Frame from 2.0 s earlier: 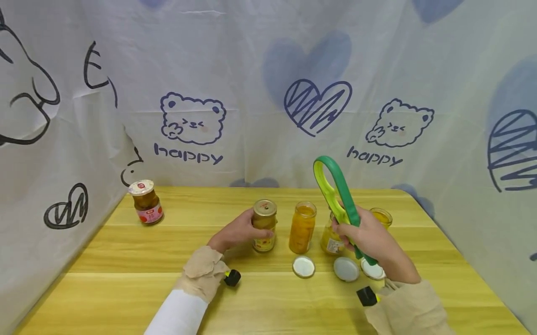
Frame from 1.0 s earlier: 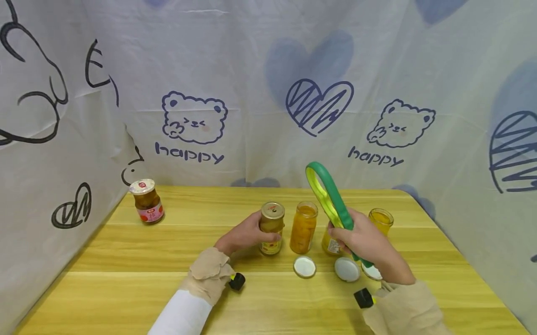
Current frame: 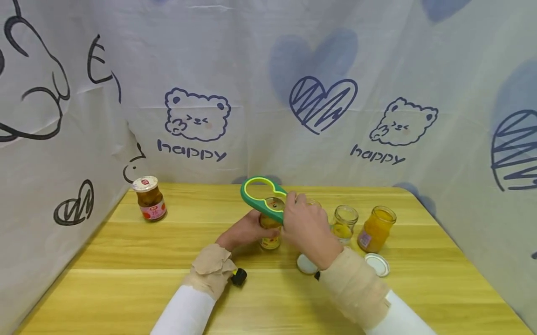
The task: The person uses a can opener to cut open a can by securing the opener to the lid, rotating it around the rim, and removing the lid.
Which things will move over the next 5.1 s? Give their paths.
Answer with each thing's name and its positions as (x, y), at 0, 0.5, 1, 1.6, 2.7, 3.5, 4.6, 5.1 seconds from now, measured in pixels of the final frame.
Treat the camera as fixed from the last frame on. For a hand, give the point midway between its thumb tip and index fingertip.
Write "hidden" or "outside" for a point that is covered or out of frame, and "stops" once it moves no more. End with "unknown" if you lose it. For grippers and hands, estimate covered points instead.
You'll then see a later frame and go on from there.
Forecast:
green and yellow jar opener: (276, 205) (273, 206) (274, 206) (272, 208) (267, 216) (266, 216) (280, 212) (283, 207)
slim glass jar with yellow label: (270, 230) (265, 230) (264, 230) (261, 232) (253, 242) (251, 240) (257, 235) (263, 231)
gold lid with white underside: (274, 204) (274, 204) (272, 203) (270, 206) (268, 213) (267, 214) (282, 210) (285, 205)
left hand: (280, 219) (279, 220) (278, 219) (277, 220) (271, 231) (274, 232) (275, 221) (279, 218)
right hand: (288, 211) (283, 211) (281, 212) (280, 209) (278, 215) (278, 207) (294, 213) (290, 213)

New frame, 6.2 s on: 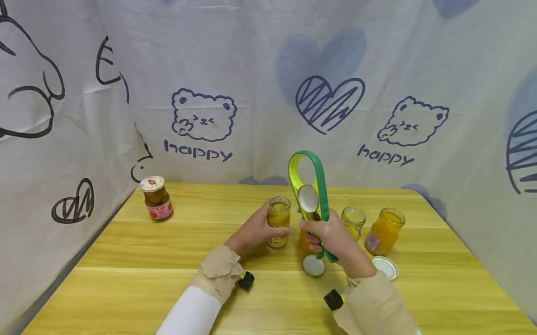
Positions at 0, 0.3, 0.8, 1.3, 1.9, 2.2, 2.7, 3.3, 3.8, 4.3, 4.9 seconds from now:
green and yellow jar opener: (312, 199) (313, 198) (310, 200) (307, 206) (310, 204) (318, 201) (330, 193) stops
gold lid with white underside: (308, 198) (311, 197) (307, 199) (298, 207) (300, 207) (300, 210) (295, 225) (297, 256) (289, 264) stops
left hand: (285, 212) (281, 200) (283, 189) (302, 203) (303, 204) (305, 209) (303, 226) (297, 258) (288, 268) (286, 266) (290, 263)
right hand: (295, 219) (294, 217) (293, 221) (291, 232) (295, 230) (301, 221) (309, 210) stops

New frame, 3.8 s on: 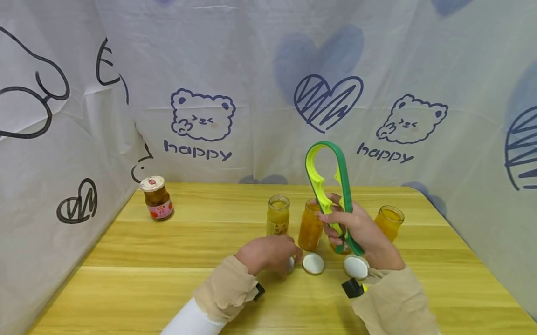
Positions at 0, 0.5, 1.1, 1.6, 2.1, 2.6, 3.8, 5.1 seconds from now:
green and yellow jar opener: (333, 190) (331, 190) (330, 190) (330, 191) (328, 192) (324, 193) (300, 200) (288, 199)
jar of dark fruit with pink-red label: (158, 201) (158, 201) (158, 201) (158, 201) (158, 201) (158, 201) (157, 197) (190, 206)
white lid with red logo: (152, 183) (152, 183) (152, 183) (152, 183) (152, 183) (152, 183) (151, 182) (186, 189)
left hand: (288, 266) (286, 264) (289, 261) (296, 242) (261, 200) (202, 170) (159, 184) (198, 193)
right hand: (314, 208) (310, 208) (310, 208) (310, 208) (308, 209) (305, 211) (297, 211) (288, 204)

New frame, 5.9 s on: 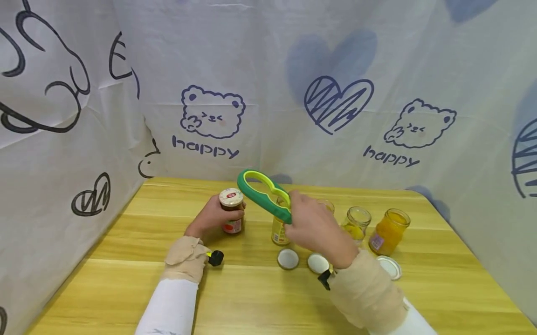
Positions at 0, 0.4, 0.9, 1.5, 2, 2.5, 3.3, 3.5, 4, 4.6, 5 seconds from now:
green and yellow jar opener: (277, 203) (265, 205) (249, 208) (246, 209) stops
jar of dark fruit with pink-red label: (232, 214) (243, 222) (246, 229) (244, 231) (242, 232) stops
white lid with red logo: (231, 196) (243, 202) stops
left hand: (243, 206) (254, 214) (259, 217) (256, 220) (254, 219) (254, 219) (254, 219) (253, 220) (253, 219) (254, 218) (256, 215)
right hand: (286, 212) (276, 216) (262, 216) (256, 218) (251, 219) (250, 222) (251, 216) stops

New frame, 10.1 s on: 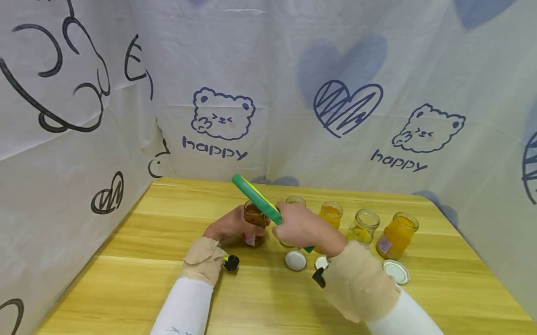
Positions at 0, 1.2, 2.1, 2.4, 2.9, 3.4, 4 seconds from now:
green and yellow jar opener: (267, 207) (292, 210) (300, 205) (301, 204) (306, 201) stops
jar of dark fruit with pink-red label: (255, 225) (261, 219) (269, 216) stops
white lid with red logo: hidden (287, 210) (296, 204) stops
left hand: (266, 222) (268, 213) (248, 170) (286, 189) (301, 198) (300, 201) (298, 202)
right hand: (274, 223) (291, 237) (295, 231) (293, 228) (297, 226) (296, 230) (300, 231)

